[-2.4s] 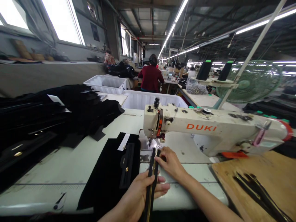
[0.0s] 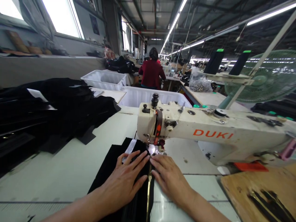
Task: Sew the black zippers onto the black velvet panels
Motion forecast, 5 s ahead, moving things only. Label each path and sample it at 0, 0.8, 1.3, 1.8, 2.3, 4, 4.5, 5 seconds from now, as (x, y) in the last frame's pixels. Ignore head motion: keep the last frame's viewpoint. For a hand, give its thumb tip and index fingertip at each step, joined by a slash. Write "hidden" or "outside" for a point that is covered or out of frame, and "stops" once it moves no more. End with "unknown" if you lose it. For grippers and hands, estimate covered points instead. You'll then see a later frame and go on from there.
black zipper with gold teeth: (149, 187) (150, 181) (150, 177) (150, 178) (150, 177) (150, 190) (172, 167) (149, 189)
black velvet panel with white label and gold clasp: (121, 180) (121, 174) (122, 171) (123, 171) (123, 170) (117, 181) (116, 177) (116, 184)
left hand: (145, 176)/(151, 159) (144, 177)/(149, 158) (143, 173)/(148, 154) (141, 175)/(149, 154) (142, 171)/(148, 154) outside/(147, 201) (121, 179)/(121, 186) outside/(145, 207)
right hand: (154, 170)/(149, 160) (153, 171)/(148, 161) (151, 165)/(146, 156) (151, 164)/(146, 157) (153, 163)/(147, 154) outside/(149, 196) (184, 172)/(184, 186) outside

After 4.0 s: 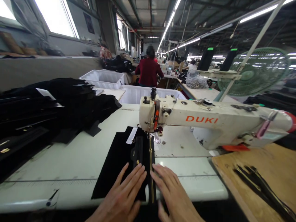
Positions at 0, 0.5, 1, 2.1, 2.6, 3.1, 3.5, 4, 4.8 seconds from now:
black zipper with gold teeth: (152, 168) (168, 147) (151, 166) (149, 165) (150, 159) (150, 152) stops
black velvet panel with white label and gold clasp: (124, 160) (124, 154) (123, 162) (123, 163) (124, 154) (126, 145) (126, 145) (128, 148) (126, 149)
left hand: (136, 194)/(150, 174) (128, 155)/(128, 163) (129, 193)/(148, 179) (136, 205)/(155, 181) unknown
right hand: (165, 196)/(151, 171) (178, 149)/(178, 160) (153, 202)/(146, 200) (163, 152)/(155, 144) (156, 158)/(145, 150) (159, 148)/(149, 141) (157, 142)/(152, 141) (155, 139)/(155, 140) (154, 134)/(155, 130)

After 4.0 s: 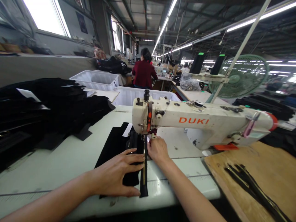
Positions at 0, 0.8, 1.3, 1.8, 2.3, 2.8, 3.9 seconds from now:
black zipper with gold teeth: (144, 155) (144, 155) (143, 151) (143, 142) (143, 139) (144, 139) (152, 153)
black velvet panel with white label and gold clasp: (120, 152) (119, 153) (119, 143) (122, 133) (122, 129) (122, 130) (173, 151)
left hand: (137, 196)/(148, 168) (137, 202)/(149, 170) (136, 184)/(147, 160) (138, 167)/(147, 147) (138, 164)/(146, 143) (139, 163)/(146, 143) (86, 113)/(82, 112)
right hand: (150, 142)/(150, 142) (149, 137)/(149, 132) (151, 150)/(143, 142) (150, 153)/(142, 147) (152, 152)/(143, 143) (152, 151)/(143, 143) (150, 167)/(146, 155)

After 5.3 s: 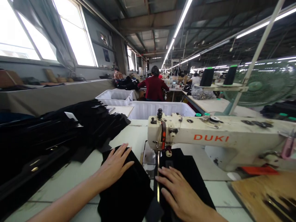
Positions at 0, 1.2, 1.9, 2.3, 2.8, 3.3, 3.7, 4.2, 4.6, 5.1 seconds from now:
black zipper with gold teeth: (159, 182) (159, 180) (158, 178) (158, 173) (159, 171) (160, 179) (161, 174) (160, 178) stops
black velvet panel with white label and gold clasp: (184, 182) (181, 179) (180, 177) (179, 170) (179, 167) (186, 186) (186, 183) stops
plain black velvet panel: (125, 188) (136, 174) (135, 173) (137, 169) (137, 167) (134, 182) (135, 179) (132, 184) stops
left hand: (131, 161)/(133, 149) (153, 187)/(160, 162) (152, 188)/(161, 163) (152, 181)/(159, 159) (151, 178)/(159, 158) outside/(159, 184) (146, 197)/(154, 186) (145, 221)/(162, 207) (140, 221)/(161, 206) outside/(164, 215)
right hand: (163, 189)/(155, 178) (170, 188)/(158, 171) (170, 188)/(157, 172) (169, 179)/(157, 163) (168, 177)/(157, 162) (162, 207)/(159, 184) (170, 202)/(162, 200) (172, 220)/(158, 208) (169, 221)/(157, 211) (161, 211)/(159, 216)

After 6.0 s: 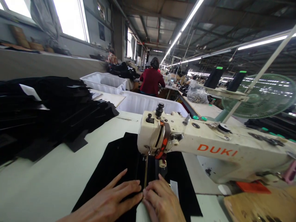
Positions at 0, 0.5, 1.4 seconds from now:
black zipper with gold teeth: (146, 165) (146, 159) (147, 155)
black velvet panel with white label and gold clasp: (173, 174) (172, 165) (171, 161)
plain black velvet panel: (116, 170) (120, 156) (123, 150)
left hand: (128, 218)/(149, 198) (129, 196)/(149, 175) (134, 181)/(149, 168)
right hand: (144, 194)/(144, 199) (147, 177)/(144, 179) (152, 165)/(150, 160)

